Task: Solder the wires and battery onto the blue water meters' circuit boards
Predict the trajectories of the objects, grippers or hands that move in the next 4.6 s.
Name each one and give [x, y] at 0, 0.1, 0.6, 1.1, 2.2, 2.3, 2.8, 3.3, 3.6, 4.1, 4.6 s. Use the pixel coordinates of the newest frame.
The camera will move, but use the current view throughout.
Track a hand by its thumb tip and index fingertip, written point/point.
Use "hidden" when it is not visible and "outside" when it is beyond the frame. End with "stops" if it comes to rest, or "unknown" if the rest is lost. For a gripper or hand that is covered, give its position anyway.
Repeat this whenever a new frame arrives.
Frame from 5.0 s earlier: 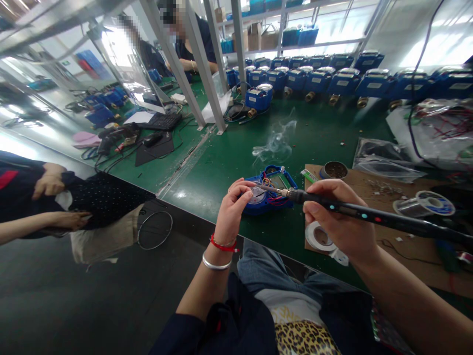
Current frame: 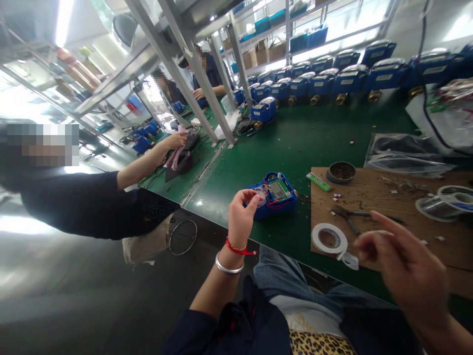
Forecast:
green lighter: [319, 181] [319, 181] [319, 181] [319, 181] [295, 208] [292, 217] [279, 237] [283, 233] [292, 230] [292, 222] [289, 218]
left hand: [259, 196]/[258, 196] [260, 195]/[259, 195] [249, 188]/[249, 186] [251, 192]/[256, 194] [282, 222]/[281, 215] [274, 231]/[273, 224] [241, 182]/[244, 176] [254, 197]/[253, 188] [256, 201]/[252, 189] [273, 210]/[276, 209] [271, 210]/[274, 209]
right hand: [374, 239]/[376, 216] [347, 238]/[343, 214] [340, 237]/[333, 218] [333, 217]/[324, 205] [290, 216]/[289, 206] [288, 222]/[285, 212] [281, 220]/[271, 239] [285, 216]/[273, 229] [291, 213]/[282, 231] [287, 207]/[286, 227] [287, 211]/[284, 223]

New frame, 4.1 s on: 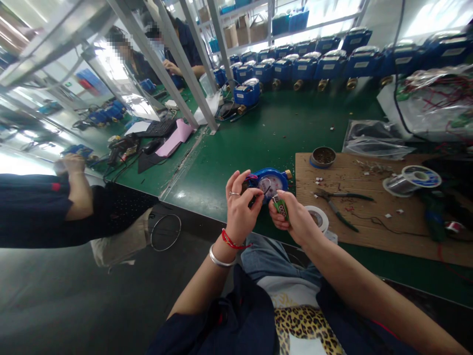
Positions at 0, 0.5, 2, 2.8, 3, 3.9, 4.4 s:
right hand: [275, 192]/[275, 212] [274, 196]/[272, 208] [274, 195]/[271, 208] [270, 197]/[268, 210] [270, 197]/[269, 211] [271, 197]/[269, 211] [282, 185]/[277, 204]

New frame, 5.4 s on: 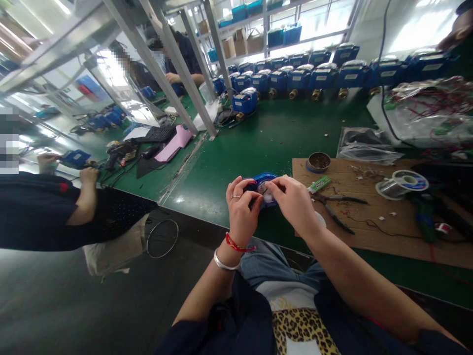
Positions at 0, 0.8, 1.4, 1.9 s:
left hand: [260, 196]/[261, 199] [261, 194]/[263, 196] [270, 194]/[265, 194] [275, 189]/[269, 191]
right hand: [267, 184]/[267, 190] [265, 186]/[266, 194] [288, 188]/[280, 195] [295, 201]/[288, 208]

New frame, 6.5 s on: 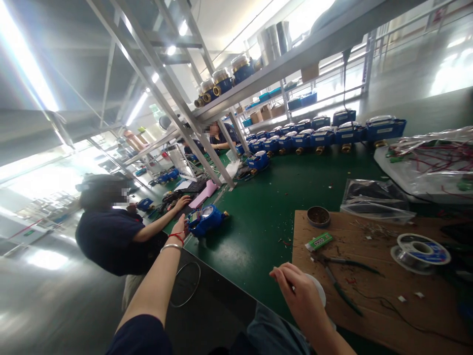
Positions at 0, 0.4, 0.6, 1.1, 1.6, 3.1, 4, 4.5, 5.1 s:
right hand: [276, 272]/[271, 283] [278, 272]/[271, 282] [278, 272]/[272, 280] [280, 267]/[274, 276] [275, 268]/[279, 276] [274, 268]/[271, 276] stops

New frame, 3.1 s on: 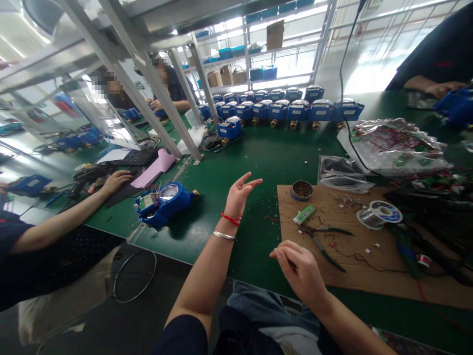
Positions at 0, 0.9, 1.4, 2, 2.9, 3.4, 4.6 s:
left hand: [254, 186]/[251, 172] [254, 184]/[250, 173] [254, 185]/[250, 173] [251, 184]/[249, 173] [252, 184]/[247, 174] [248, 184]/[246, 175] [245, 195]/[246, 182]

